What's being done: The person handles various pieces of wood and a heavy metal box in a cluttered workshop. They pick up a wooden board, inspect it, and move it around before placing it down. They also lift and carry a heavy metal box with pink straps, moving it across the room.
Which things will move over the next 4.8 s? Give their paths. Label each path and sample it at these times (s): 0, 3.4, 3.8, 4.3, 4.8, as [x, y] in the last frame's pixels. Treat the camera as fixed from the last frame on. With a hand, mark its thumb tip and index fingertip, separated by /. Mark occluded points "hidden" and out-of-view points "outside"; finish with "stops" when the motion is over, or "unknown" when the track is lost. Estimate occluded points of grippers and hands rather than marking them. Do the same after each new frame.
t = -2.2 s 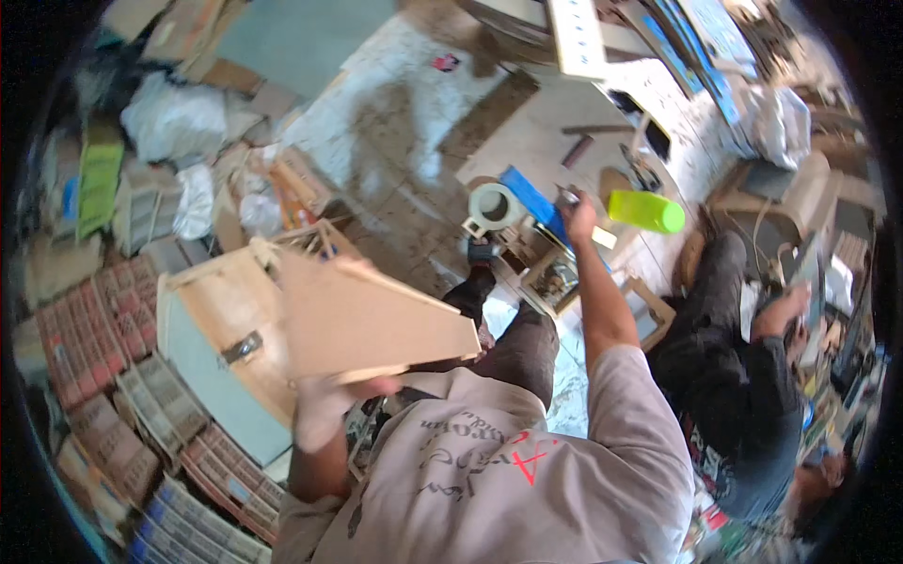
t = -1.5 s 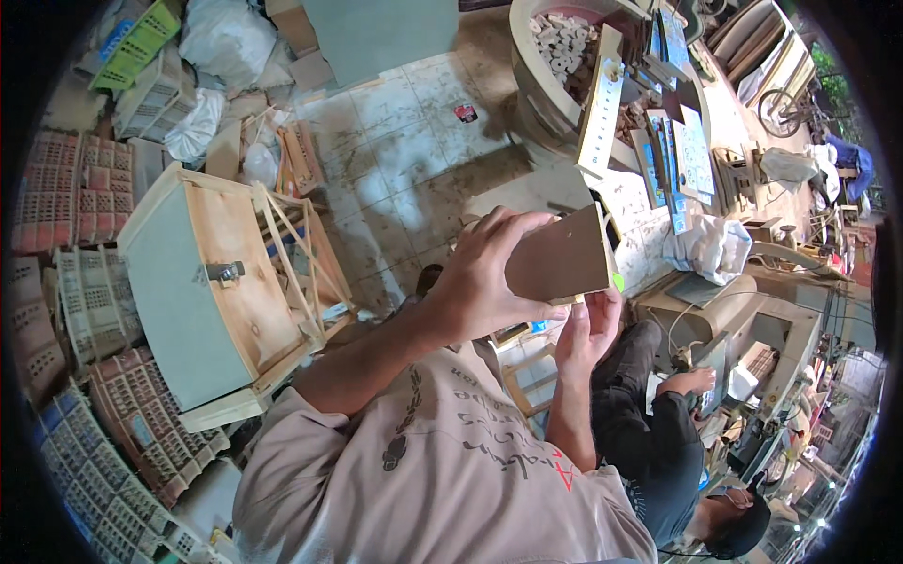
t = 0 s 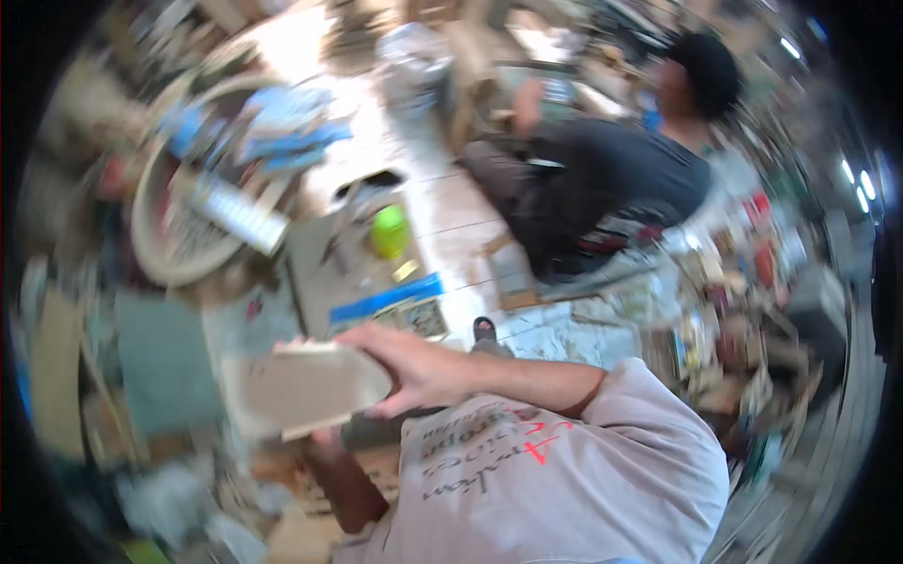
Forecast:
long wooden board with edge strips: [308, 388] [770, 215] [771, 180] [756, 146] [743, 125]
left hand: [319, 439]/[279, 343] [775, 223]/[762, 203] [777, 185]/[763, 169] [761, 150]/[748, 135] [747, 122]/[733, 114]
right hand: [380, 408]/[345, 340] [839, 255]/[846, 252] [788, 219]/[787, 213] [762, 181]/[758, 176] [745, 151]/[734, 136]

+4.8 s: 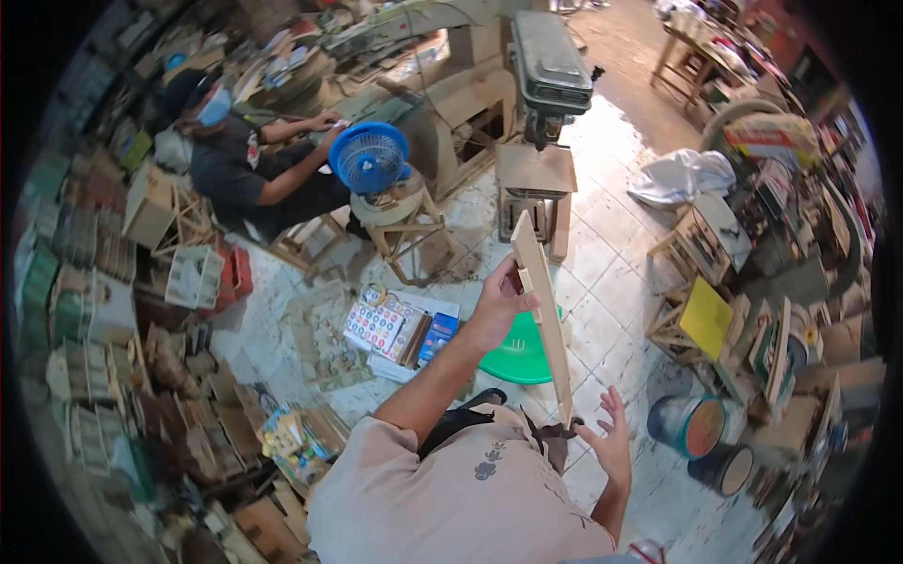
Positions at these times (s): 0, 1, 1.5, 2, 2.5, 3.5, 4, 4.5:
long wooden board with edge strips: [542, 310] [593, 269] [563, 198] [563, 129] [532, 92] [391, 83] [410, 136] [409, 145]
left hand: [538, 299]/[533, 253] [559, 259]/[558, 239] [529, 174]/[521, 172] [578, 127]/[531, 112] [552, 85]/[513, 56] [355, 98]/[370, 95] [387, 244]/[397, 253] [458, 299]/[464, 308]
right hand: [577, 432]/[614, 388] [675, 344]/[672, 304] [658, 259]/[642, 233] [629, 164]/[602, 142] [513, 69]/[497, 95] [397, 63]/[373, 94] [390, 127]/[389, 138] [391, 140]/[393, 152]

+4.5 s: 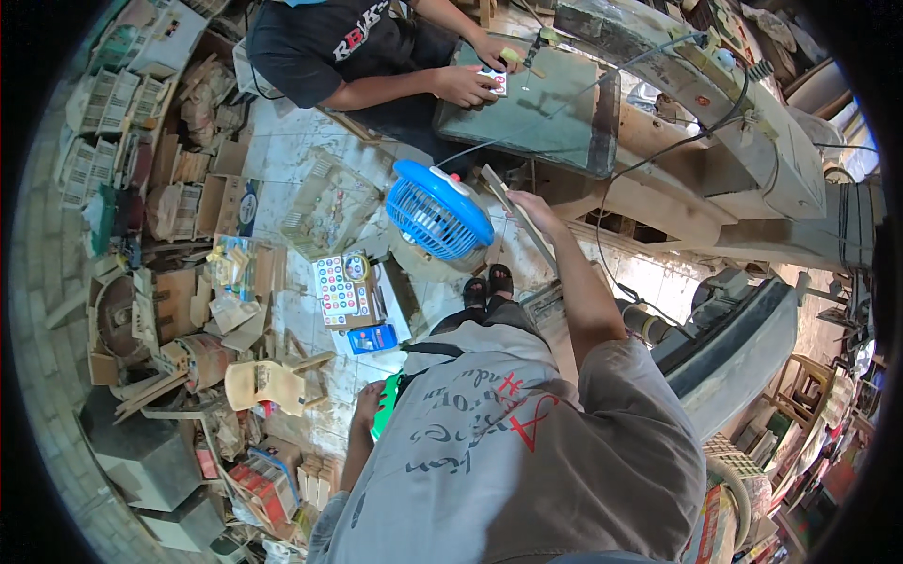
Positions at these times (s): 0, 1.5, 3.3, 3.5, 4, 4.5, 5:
long wooden board with edge strips: [521, 219] [524, 237] stops

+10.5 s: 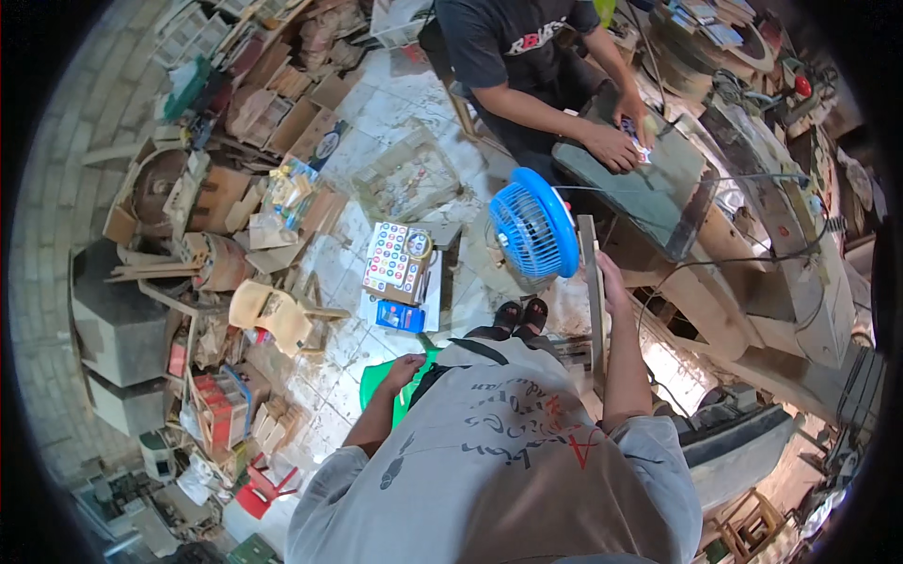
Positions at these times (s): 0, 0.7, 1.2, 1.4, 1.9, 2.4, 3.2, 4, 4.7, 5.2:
long wooden board with edge strips: [593, 299] [691, 304] [687, 363] [679, 403] [642, 469] [596, 479] [480, 416] [492, 337] [506, 287] [515, 289]
left hand: [424, 359]/[424, 362] [535, 301]/[549, 267] [602, 364]/[604, 356] [589, 392]/[587, 383] [547, 449]/[549, 444] [516, 478]/[516, 469] [461, 451]/[466, 432] [450, 292]/[503, 290] [478, 218]/[517, 217] [483, 216]/[527, 212]
right hand: [598, 255]/[588, 253] [722, 336]/[692, 258] [705, 408]/[711, 374] [694, 447]/[707, 427] [644, 502]/[651, 496] [596, 505]/[603, 497] [532, 468]/[538, 456] [541, 413]/[546, 395] [555, 382]/[553, 368] [556, 389]/[561, 373]

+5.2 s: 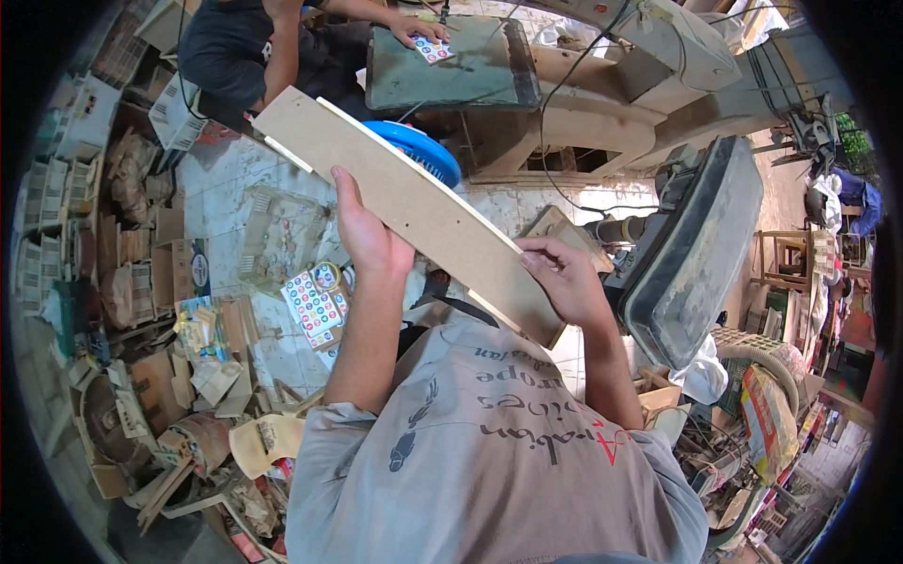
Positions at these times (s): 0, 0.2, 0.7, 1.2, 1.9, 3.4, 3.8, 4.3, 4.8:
long wooden board with edge strips: [412, 209] [400, 195] [404, 217] [406, 245] [408, 189] [613, 543] [546, 556] [570, 546] [592, 549]
left hand: [333, 173]/[368, 143] [316, 173]/[349, 137] [295, 213]/[335, 152] [268, 245]/[299, 181] [315, 144]/[375, 106] [605, 426]/[618, 432] [595, 433]/[603, 438] [624, 444]/[621, 442] [618, 417]/[609, 408]
right hand: [526, 261]/[518, 246] [525, 291]/[527, 253] [515, 311]/[520, 299] [555, 299]/[559, 267] [527, 307]/[522, 296] outside outside outside outside

